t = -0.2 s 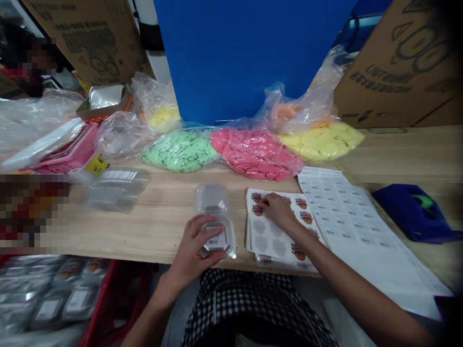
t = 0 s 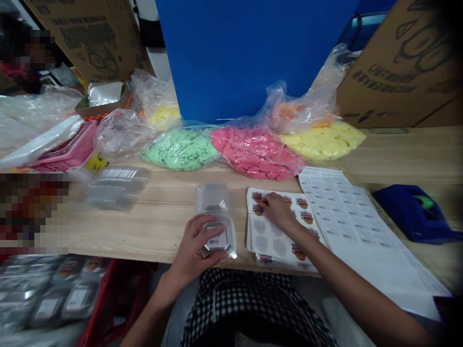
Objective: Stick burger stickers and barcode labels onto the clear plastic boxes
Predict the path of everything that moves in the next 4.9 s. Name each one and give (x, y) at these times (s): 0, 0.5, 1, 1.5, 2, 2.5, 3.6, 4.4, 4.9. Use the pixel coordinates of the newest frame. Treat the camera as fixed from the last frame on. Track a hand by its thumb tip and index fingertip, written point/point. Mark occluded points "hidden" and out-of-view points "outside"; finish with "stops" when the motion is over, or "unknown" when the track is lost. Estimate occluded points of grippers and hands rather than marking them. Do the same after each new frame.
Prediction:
clear plastic clamshell box with barcode label: (216, 220) (214, 221) (215, 220) (214, 221) (196, 207) (174, 210) (183, 235) (161, 221) (165, 218)
stack of clear plastic boxes: (216, 225) (216, 225) (216, 225) (216, 225) (216, 225) (216, 225) (220, 235) (213, 219) (216, 216)
burger sticker: (258, 209) (260, 194) (211, 193) (211, 195) (191, 188) hidden hidden hidden (165, 202)
left hand: (225, 254)/(224, 229) (224, 254)/(223, 229) (225, 257)/(222, 231) (225, 257)/(222, 230) (198, 248)/(192, 215) (170, 243)/(164, 213) (135, 293)/(175, 234) (180, 249)/(173, 216) (223, 254)/(222, 225)
right hand: (260, 203)/(261, 206) (267, 186)/(268, 190) (214, 183)/(214, 187) (213, 187)/(213, 188) (246, 186)/(247, 189) (269, 210)/(268, 212) (252, 247)/(237, 258) (230, 224)/(227, 205) (271, 208)/(264, 207)

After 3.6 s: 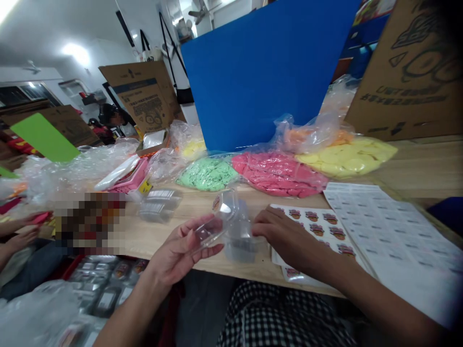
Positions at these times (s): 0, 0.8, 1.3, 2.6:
clear plastic clamshell box with barcode label: (213, 222) (196, 225) stops
stack of clear plastic boxes: (241, 231) (237, 228) (240, 224) (258, 233)
burger sticker: (295, 214) (295, 214) hidden (294, 204)
left hand: (193, 232)/(209, 217) (211, 246)/(205, 220) (246, 253)/(244, 227) (272, 267)/(267, 239)
right hand: (261, 231)/(251, 240) (251, 228)/(249, 214) (291, 218)/(285, 218) (298, 199)/(302, 203)

